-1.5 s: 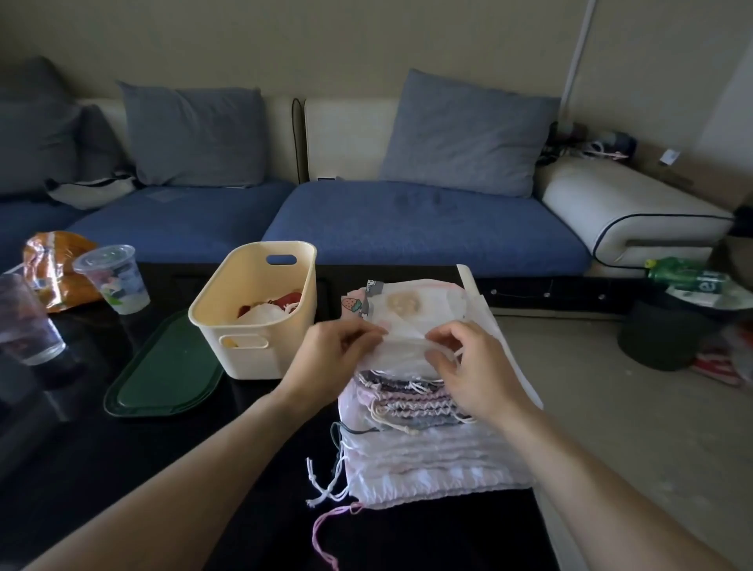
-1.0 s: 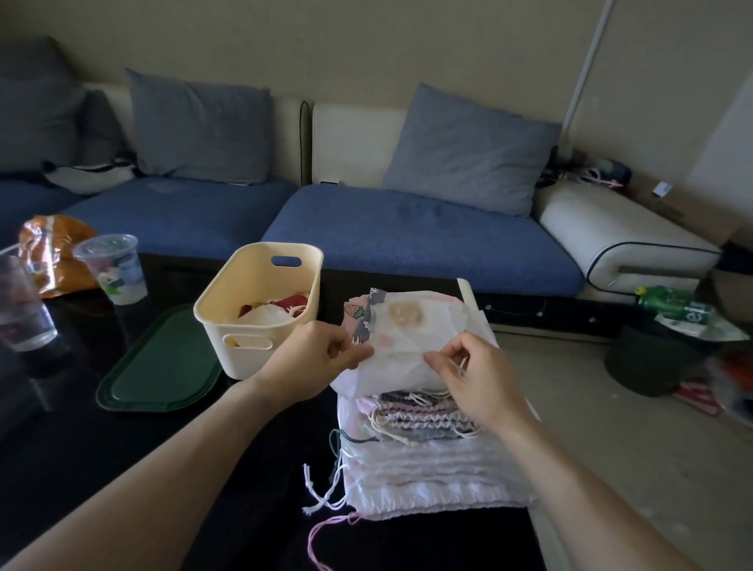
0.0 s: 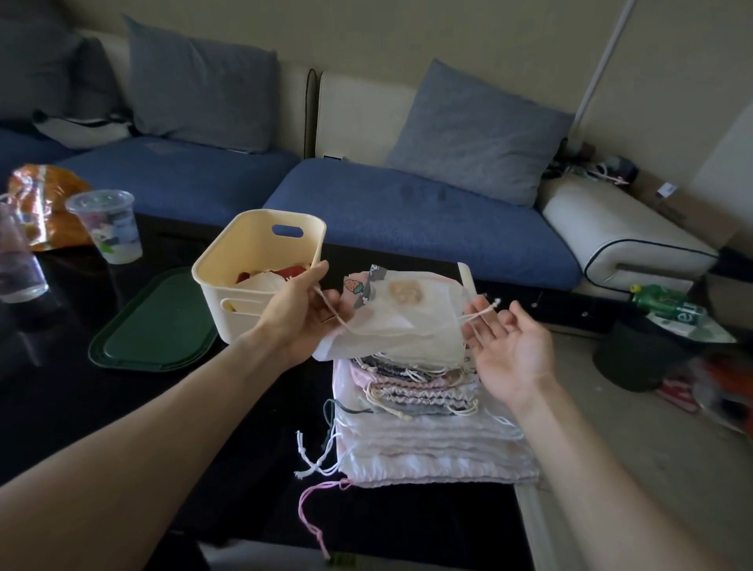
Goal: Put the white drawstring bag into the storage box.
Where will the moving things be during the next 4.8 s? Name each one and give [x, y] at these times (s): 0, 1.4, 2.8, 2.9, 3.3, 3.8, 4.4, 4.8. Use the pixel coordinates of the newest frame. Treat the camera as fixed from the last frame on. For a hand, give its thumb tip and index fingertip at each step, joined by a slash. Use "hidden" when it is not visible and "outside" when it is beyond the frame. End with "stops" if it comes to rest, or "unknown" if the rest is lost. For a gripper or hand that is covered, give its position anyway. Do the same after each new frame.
white drawstring bag with pink marks: [394, 338] [360, 366] [364, 356] [369, 354] [377, 364] [382, 378] [366, 369] [372, 402]
left hand: [331, 266]/[332, 287] [336, 320]/[327, 343] [396, 411]/[358, 414] [398, 411]/[373, 407] [394, 413]/[375, 409] [386, 396]/[370, 395] [405, 408]/[391, 408] [401, 387]/[389, 394]
right hand: [506, 304]/[506, 323] [417, 381]/[447, 377] [379, 365]/[405, 390] [392, 356]/[412, 379] [431, 334]/[436, 293] [412, 365]/[430, 416] [410, 356]/[420, 378] [391, 338]/[387, 357]

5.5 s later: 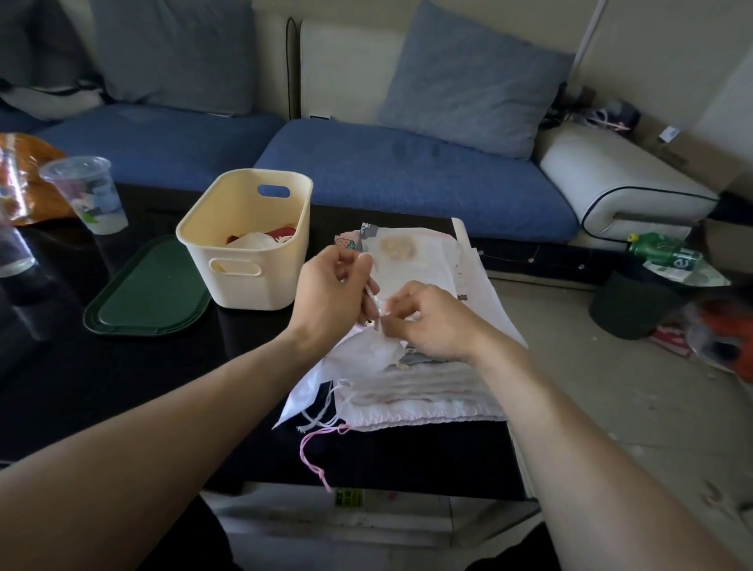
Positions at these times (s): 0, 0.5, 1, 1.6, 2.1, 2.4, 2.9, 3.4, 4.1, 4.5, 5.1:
white drawstring bag with pink marks: [353, 360] [347, 376] [349, 390] [349, 392] [355, 388] [355, 396] [355, 385] [351, 377] [336, 366] [332, 356] [338, 310]
left hand: [365, 255]/[367, 266] [364, 259]/[369, 275] [372, 265]/[357, 315] [379, 288]/[387, 333] [414, 315]/[392, 349] [424, 356]/[401, 361] [417, 328]/[385, 332] [389, 311]/[393, 305] [375, 293]/[371, 295] [366, 276]/[372, 287] [350, 241]/[353, 242]
right hand: [374, 318]/[382, 332] [374, 306]/[356, 331] [375, 292]/[364, 321] [374, 281]/[372, 322] [389, 288]/[396, 327] [389, 286]/[390, 322] [398, 279]/[397, 315] [391, 281]/[383, 318] [381, 300]/[381, 293] [370, 295]/[369, 298] [408, 239]/[404, 245]

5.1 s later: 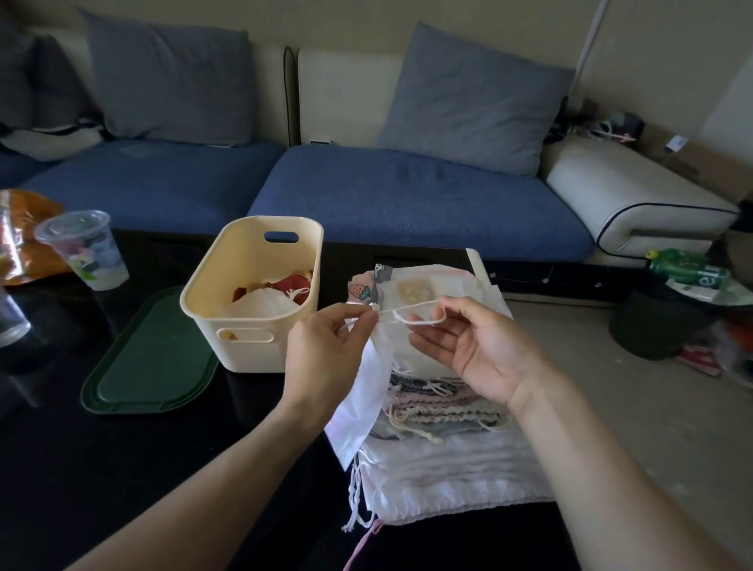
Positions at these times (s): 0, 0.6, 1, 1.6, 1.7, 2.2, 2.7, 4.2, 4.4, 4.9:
white drawstring bag with pink marks: [362, 389] [374, 419] [401, 306] [408, 322] [408, 323] [408, 323] [396, 328] [373, 342] [376, 348] [388, 347]
left hand: [372, 308]/[374, 307] [415, 359]/[387, 367] [381, 329]/[410, 318] [406, 349]/[395, 364] [399, 346]/[390, 362] [397, 341]/[384, 365] [396, 334]/[393, 353] [428, 374]/[435, 392] [439, 405]/[437, 420] [419, 353]/[421, 385]
right hand: [435, 302]/[434, 314] [465, 344]/[480, 369] [465, 311]/[476, 346] [470, 334]/[459, 338] [475, 336]/[463, 335] [480, 334]/[476, 333] [398, 378]/[429, 348] [428, 380]/[435, 385] [428, 384]/[434, 386] [429, 373]/[427, 363]

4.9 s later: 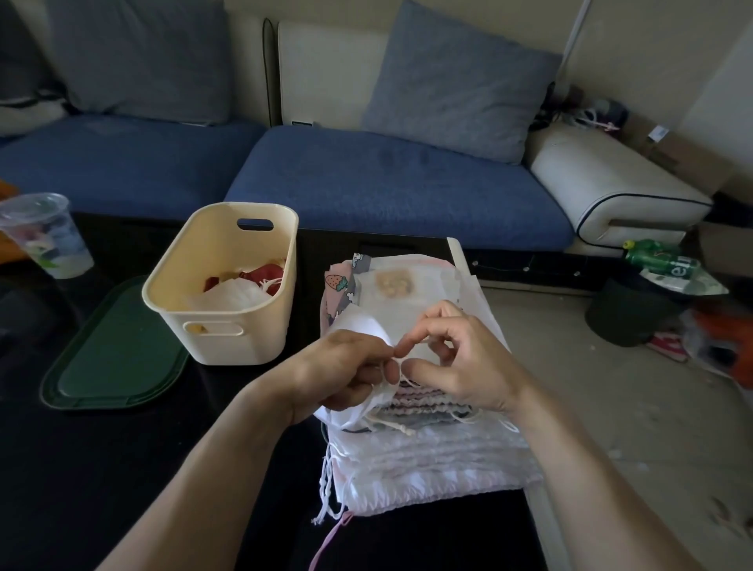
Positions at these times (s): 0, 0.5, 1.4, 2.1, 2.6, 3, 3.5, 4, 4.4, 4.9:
white drawstring bag with pink marks: [359, 341] [355, 351] [353, 397] [357, 401] [351, 404] [343, 419] [339, 423] [336, 416] [325, 416] [343, 359]
left hand: [391, 347]/[392, 380] [384, 367]/[378, 395] [374, 324]/[380, 339] [391, 336]/[382, 343] [388, 336]/[380, 340] [386, 341]/[382, 355] [372, 329]/[367, 353] [376, 341]/[365, 365] [372, 360]/[366, 377] [410, 360]/[373, 343]
right hand: [400, 367]/[398, 358] [380, 388]/[393, 383] [387, 345]/[393, 339] [382, 348]/[399, 351] [392, 348]/[397, 356] [393, 355]/[393, 346] [385, 369]/[396, 378] [391, 409]/[424, 428] [392, 436]/[414, 454] [431, 320]/[408, 344]

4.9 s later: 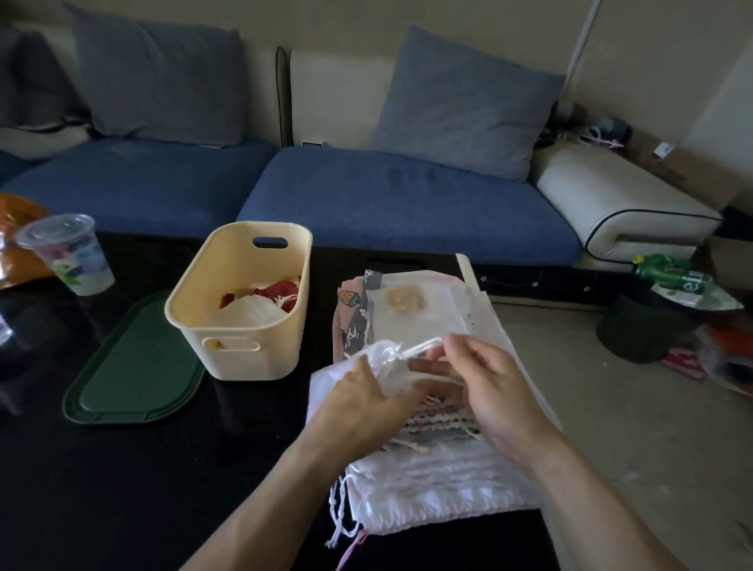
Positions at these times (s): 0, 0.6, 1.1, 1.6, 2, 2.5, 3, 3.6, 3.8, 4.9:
white drawstring bag with pink marks: [359, 374] [359, 427] [356, 334] [315, 313] [301, 291] [224, 260] [258, 288] stops
white drawstring bag with tan patch: [419, 320] [419, 320] [419, 320] [419, 320] [419, 320] [419, 320] [419, 320] [419, 320] [419, 320] [412, 358]
left hand: [425, 376]/[387, 359] [345, 379]/[318, 363] [372, 361]/[360, 358] [347, 338]/[352, 352] [273, 282]/[311, 293] [218, 319]/[210, 293] [206, 316]/[194, 293] [366, 381]/[363, 367] [388, 395]/[385, 376] [365, 348]/[360, 376]
right hand: [446, 336]/[423, 360] [392, 400]/[438, 349] [378, 323]/[397, 301] [343, 330]/[342, 307] [340, 319]/[323, 286] [250, 248]/[239, 250] [280, 260]/[255, 249] [427, 393]/[425, 357] [431, 395]/[425, 362] [462, 369]/[450, 369]

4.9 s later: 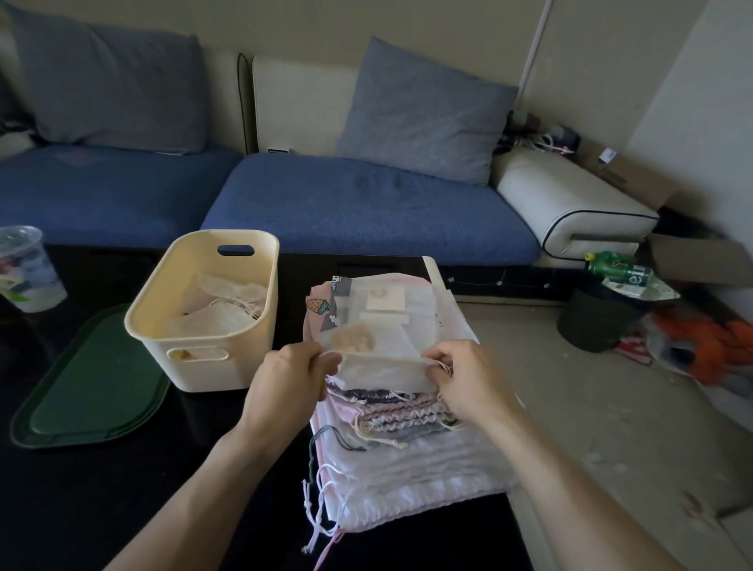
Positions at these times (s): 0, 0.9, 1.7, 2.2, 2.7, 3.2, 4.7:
white drawstring bag with tan patch: [379, 356] [365, 367] [369, 374] [370, 380] [374, 407] [371, 413] [377, 399]
left hand: [334, 349]/[330, 377] [288, 326]/[267, 361] [344, 339]/[354, 361] [343, 362]/[344, 390] [379, 334]/[403, 346] [375, 340]/[386, 312] [389, 381]/[385, 349]
right hand: [429, 365]/[418, 366] [439, 352]/[455, 396] [410, 332]/[413, 359] [420, 370]/[434, 395] [384, 388]/[373, 388] [350, 371]/[351, 400] [373, 343]/[366, 376]

